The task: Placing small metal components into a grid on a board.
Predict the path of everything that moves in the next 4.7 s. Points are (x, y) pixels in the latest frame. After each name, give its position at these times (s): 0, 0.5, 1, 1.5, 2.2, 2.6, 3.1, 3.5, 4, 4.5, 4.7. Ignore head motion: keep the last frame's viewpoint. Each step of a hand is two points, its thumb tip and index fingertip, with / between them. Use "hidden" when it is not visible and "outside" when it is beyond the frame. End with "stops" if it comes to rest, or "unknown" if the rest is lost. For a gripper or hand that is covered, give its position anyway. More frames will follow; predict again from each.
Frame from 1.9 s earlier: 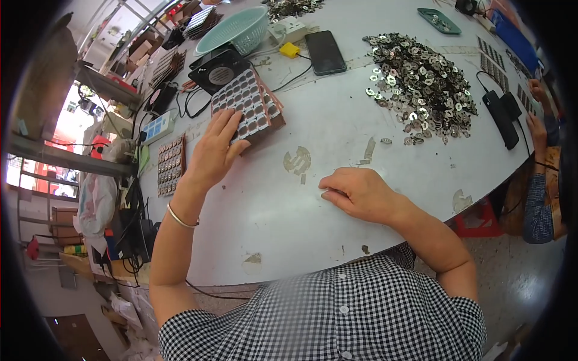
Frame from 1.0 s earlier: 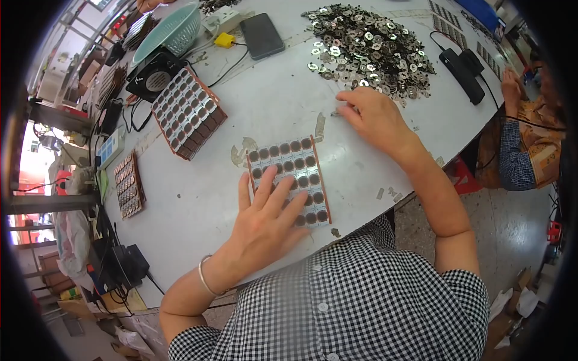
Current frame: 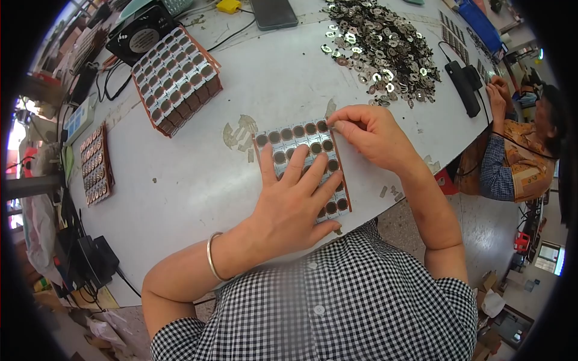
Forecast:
small metal clip: hidden hidden hidden hidden hidden (352, 94) (313, 125) stops
right hand: (337, 123)/(328, 120) (332, 122)/(323, 121) (329, 119)/(322, 115) (327, 128)/(325, 115) (365, 101)/(364, 88) (357, 97)/(354, 94) (321, 123)/(316, 120) (316, 124)/(314, 119) (315, 134)/(316, 122) (332, 128)/(328, 116) (377, 107)/(374, 97)

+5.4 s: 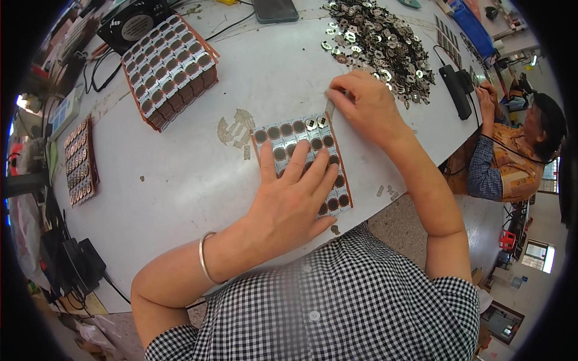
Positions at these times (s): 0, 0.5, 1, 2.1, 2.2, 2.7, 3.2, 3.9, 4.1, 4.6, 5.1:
small metal clip: (329, 92) (344, 77) (336, 82) (335, 81) (334, 81) (336, 82) (318, 120) (303, 125) stops
right hand: (337, 90)/(336, 82) (353, 75)/(342, 73) (342, 83)/(334, 73) (343, 70)/(333, 76) (344, 69)/(331, 74) (335, 75)/(324, 69) (320, 117)/(317, 110) (307, 121)/(307, 118) (308, 123)/(306, 120) (308, 126)/(308, 115) (306, 130)/(306, 117)

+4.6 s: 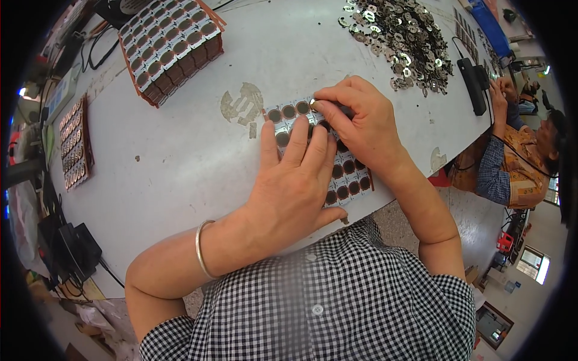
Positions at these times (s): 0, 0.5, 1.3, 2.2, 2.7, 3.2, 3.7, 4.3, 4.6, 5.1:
small metal clip: (314, 105) (316, 103) (321, 118) stops
small metal clip: hidden hidden (351, 73) (304, 109) (302, 111) (302, 110) (319, 128) stops
small metal clip: hidden hidden hidden hidden hidden hidden hidden (330, 101) (286, 119) (285, 117)
right hand: (320, 106)/(321, 94) (318, 110)/(319, 96) (360, 74)/(353, 62) (309, 105)/(308, 103) (312, 104)/(311, 96) (309, 114)/(307, 99) (360, 67)/(355, 55) (335, 94)/(322, 92) (298, 111)/(298, 107) (298, 107)/(302, 96)

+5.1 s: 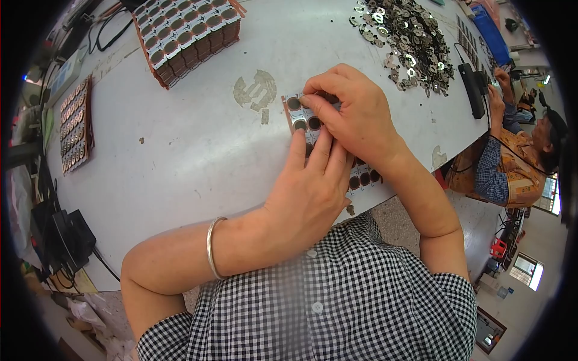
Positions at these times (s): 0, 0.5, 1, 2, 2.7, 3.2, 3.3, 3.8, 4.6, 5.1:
circuit board panel with round pads: (331, 143) (332, 143) (333, 140) (324, 146) (325, 150) (319, 163) stops
small metal clip: (305, 100) (307, 101) (325, 117) stops
handful of metal clips: hidden hidden (376, 25) (356, 11) (328, 53) stops
small metal clip: hidden hidden hidden hidden hidden hidden hidden (358, 77) (377, 121) (378, 127)
left hand: (336, 198)/(342, 152) (337, 200)/(343, 154) (337, 201)/(345, 152) (317, 201)/(331, 158) (312, 207)/(335, 176) (315, 228)/(336, 179) (315, 228)/(336, 180) (320, 230)/(337, 181) (321, 229)/(337, 180) (316, 225)/(336, 178)
right hand: (309, 98)/(314, 88) (309, 107)/(314, 97) (365, 37)/(372, 19) (363, 12)/(364, 16) (350, 5)/(344, 15) (355, 74)/(356, 69) (339, 100)/(338, 84) (359, 81)/(359, 73) (382, 123)/(375, 119) (382, 131)/(373, 124)

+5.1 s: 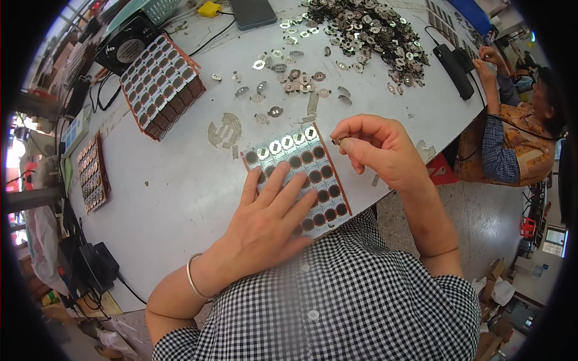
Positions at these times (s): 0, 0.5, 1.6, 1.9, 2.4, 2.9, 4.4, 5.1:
small metal clip: (338, 140) (340, 136) (251, 156) (248, 158) (249, 158) (246, 161) (241, 159) (241, 159)
left hand: (303, 240)/(311, 196) (308, 242)/(312, 195) (315, 237)/(319, 194) (317, 237)/(322, 193) (321, 234)/(321, 196) (320, 236)/(321, 196) (307, 235)/(306, 188) (310, 236)/(306, 191)
right hand: (343, 143)/(332, 138) (342, 141)/(332, 131) (261, 147)/(260, 143) (260, 151)/(259, 147) (266, 159)/(264, 146) (261, 164)/(260, 149) (311, 145)/(310, 137) (314, 153)/(311, 138)

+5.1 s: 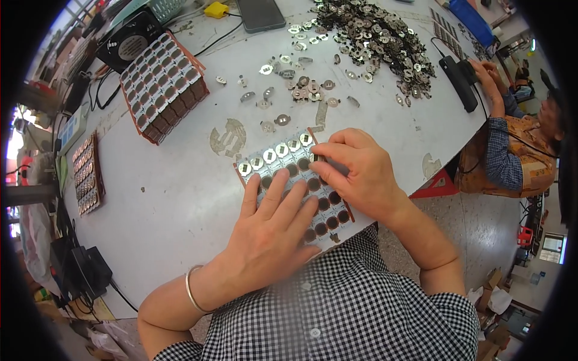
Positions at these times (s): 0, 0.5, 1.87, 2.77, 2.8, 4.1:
circuit board panel with round pads: (294, 191) (295, 188) (297, 188) (296, 190) (296, 190) (300, 179)
small metal clip: hidden hidden (319, 155) (306, 161) (306, 161) (309, 153)
right hand: (320, 162)/(318, 146) (317, 165)/(318, 149) (328, 153)/(321, 144) (313, 167)/(311, 152) (313, 167)/(311, 152) (323, 137)/(315, 129)

